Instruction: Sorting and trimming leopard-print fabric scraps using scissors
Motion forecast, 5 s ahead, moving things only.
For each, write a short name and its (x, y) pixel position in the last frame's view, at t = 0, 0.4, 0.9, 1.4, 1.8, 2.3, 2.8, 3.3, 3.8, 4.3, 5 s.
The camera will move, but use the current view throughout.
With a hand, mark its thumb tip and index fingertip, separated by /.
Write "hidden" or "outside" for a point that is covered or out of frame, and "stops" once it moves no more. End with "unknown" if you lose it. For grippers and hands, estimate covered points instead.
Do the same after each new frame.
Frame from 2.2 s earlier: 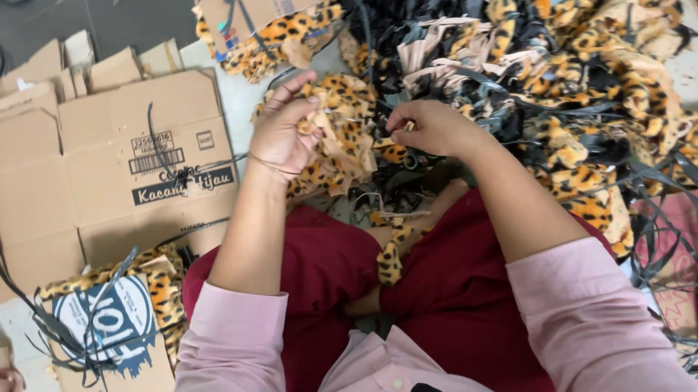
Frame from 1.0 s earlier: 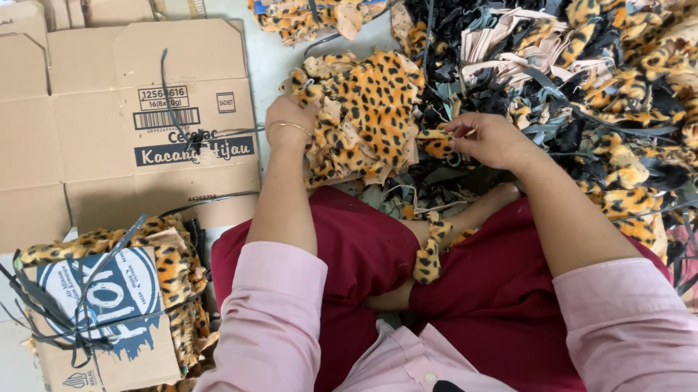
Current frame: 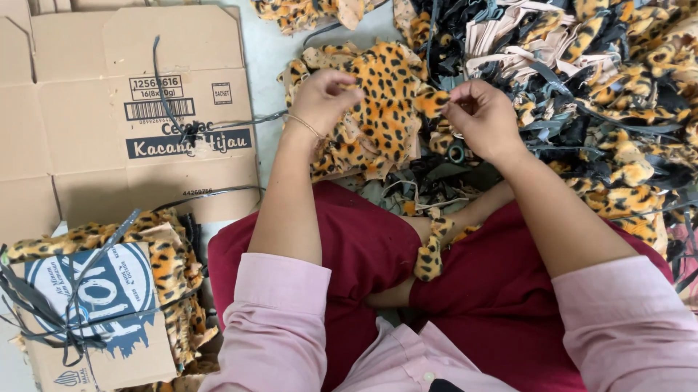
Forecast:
dark-handled scissors: (456, 148) (456, 148) hidden hidden hidden (455, 119) (447, 151) (440, 154) hidden hidden hidden
small leopard-print scrap: (433, 103) (359, 119) (329, 108) (334, 117) (333, 113) hidden hidden hidden hidden hidden hidden
left hand: (364, 94)/(358, 83) (363, 116)/(362, 111) (336, 158)/(332, 127) (343, 163)/(326, 127) (345, 147)/(351, 144) (353, 155)/(349, 149) (369, 151)/(362, 150) (364, 162)/(365, 152) (485, 171)/(488, 149) (670, 152)/(683, 107) (587, 14)/(591, 34)
right hand: (446, 107)/(448, 107) (431, 123)/(425, 110) (419, 155)/(417, 148) (438, 154)/(438, 147) (449, 151)/(449, 147) (439, 151)/(456, 134) (446, 179)/(458, 175) (436, 168)/(447, 162) (583, 105)/(589, 111) outside (599, 67)/(606, 46)

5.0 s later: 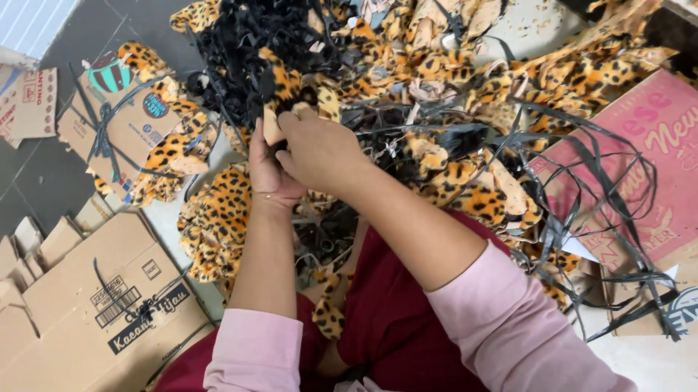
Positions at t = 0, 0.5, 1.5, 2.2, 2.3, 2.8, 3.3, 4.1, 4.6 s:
dark-handled scissors: hidden hidden (255, 281) (302, 193) (297, 194) (237, 219) (216, 227) (230, 219) (265, 218)
tan-backed leopard-print scrap: (278, 122) (288, 141) (215, 251) (223, 255) (226, 251) (231, 248) (214, 245) (232, 237) (199, 226)
left hand: (259, 118)/(293, 111) (275, 163)/(290, 160) (192, 241)/(201, 228) (215, 240)/(218, 225) (222, 237)/(221, 222) (227, 232)/(228, 208) (192, 219)/(197, 209) (206, 212)/(213, 202) (195, 218)/(181, 203)
right hand: (280, 152)/(286, 128) (278, 144)/(296, 147) (235, 261)/(201, 210) (308, 234)/(310, 209) (305, 225)/(304, 204) (243, 238)/(235, 215) (285, 233)/(300, 231) (259, 232)/(253, 222) (262, 247)/(265, 226)

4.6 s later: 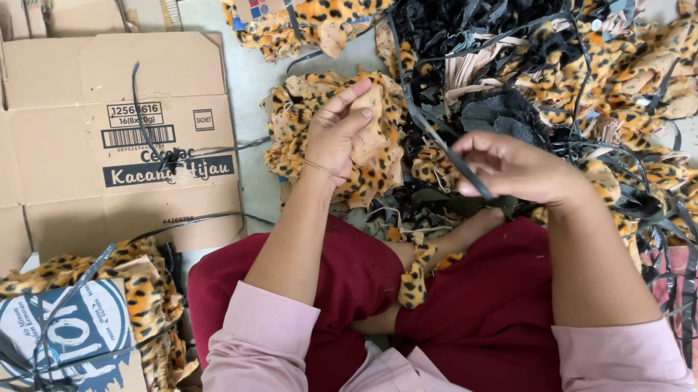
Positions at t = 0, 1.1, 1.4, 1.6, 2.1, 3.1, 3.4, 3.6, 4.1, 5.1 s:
dark-handled scissors: (456, 161) (441, 156) (439, 159) (443, 159) (510, 83) (470, 99) (473, 96) (474, 96) (452, 117) (502, 89)
tan-backed leopard-print scrap: (368, 122) (396, 169) (397, 176) (406, 176) (422, 169) (319, 71) (319, 119) (323, 133) (326, 135) hidden
left hand: (374, 111)/(366, 83) (423, 155)/(418, 163) (426, 161)/(404, 173) (430, 165)/(410, 177) (433, 155)/(442, 132) (319, 73)/(313, 53) (315, 147)/(318, 133) (318, 164)/(321, 152) (330, 167)/(328, 152) (421, 175)/(422, 133)
right hand: (459, 191)/(449, 168) (465, 183)/(442, 174) (461, 186)/(440, 175) (470, 180)/(441, 175) (525, 100)/(481, 100) (467, 120)/(445, 116) (470, 119)/(447, 114) (469, 119)/(447, 115) (436, 154)/(442, 132) (460, 102)/(485, 94)

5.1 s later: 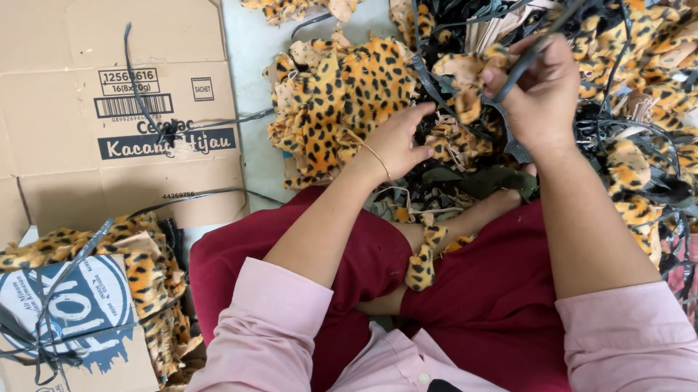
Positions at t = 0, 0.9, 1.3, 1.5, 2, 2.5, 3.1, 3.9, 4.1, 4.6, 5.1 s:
dark-handled scissors: (531, 54) (482, 77) (468, 80) (468, 75) (473, 72) (468, 74) (462, 79) hidden hidden hidden (453, 149)
furry leopard-print scrap: (467, 85) (454, 123) (422, 111) (415, 118) (334, 20) (313, 68) (315, 77) (317, 76) (317, 76) (317, 76) hidden
left hand: (433, 152)/(436, 105) (444, 112)/(440, 104) (403, 84)/(398, 79) (400, 102)/(404, 92) (321, 26)/outside (289, 84)/(286, 64) (293, 74)/(294, 75) (331, 104)/(315, 96) (331, 109)/(323, 103) (368, 135)/(365, 119) (389, 201)/(385, 188)
right hand: (482, 70)/(511, 60) (456, 116)/(455, 92) (433, 120)/(444, 93) (433, 124)/(445, 98) (444, 108)/(456, 88) (443, 113)/(453, 91) (441, 119)/(446, 97) (455, 159)/(475, 133) (458, 161)/(475, 133) (462, 161)/(468, 155) (428, 255)/(435, 224)

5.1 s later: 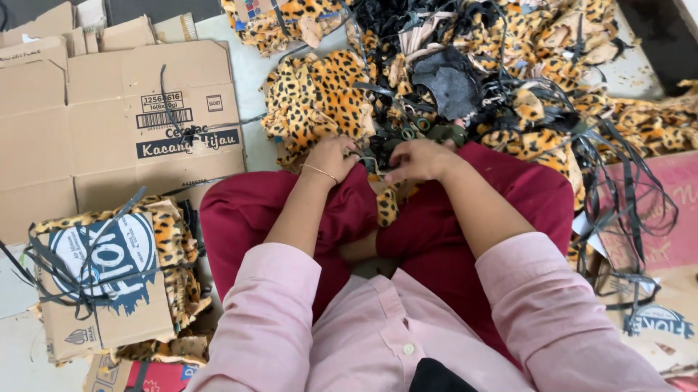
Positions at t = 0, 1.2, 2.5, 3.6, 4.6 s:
Fiore-printed cardboard piece: (658, 327) (658, 327) outside outside (315, 127)
left hand: (358, 158)/(355, 150) (543, 179)/(561, 160) (629, 282)/(652, 249) (540, 148)/(563, 184) (268, 160)/(269, 143)
right hand: (385, 180)/(392, 164) (569, 188)/(577, 188) outside outside (376, 128)/(376, 106)

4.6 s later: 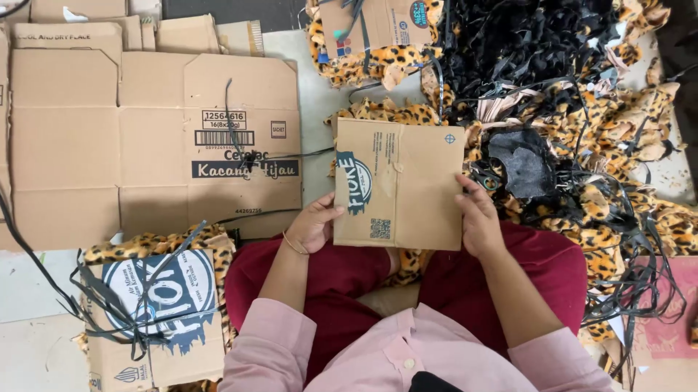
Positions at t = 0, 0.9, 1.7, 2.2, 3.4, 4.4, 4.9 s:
Fiore-printed cardboard piece: (399, 185) (380, 148) stops
long tan-backed leopard-print strip: hidden hidden hidden hidden (476, 142) (411, 180) (395, 192)
left hand: (345, 209)/(344, 188) (341, 170)/(322, 146) (398, 183)/(398, 153) (400, 183)/(399, 153) (433, 153)/(415, 150) (402, 181)/(396, 174) (373, 188)/(361, 183)
right hand: (459, 198)/(461, 175) (427, 157)/(431, 143) (449, 165)/(442, 153) (491, 130)/(507, 104) (482, 150)/(505, 142) (461, 191)/(473, 168) (435, 198)/(434, 190)

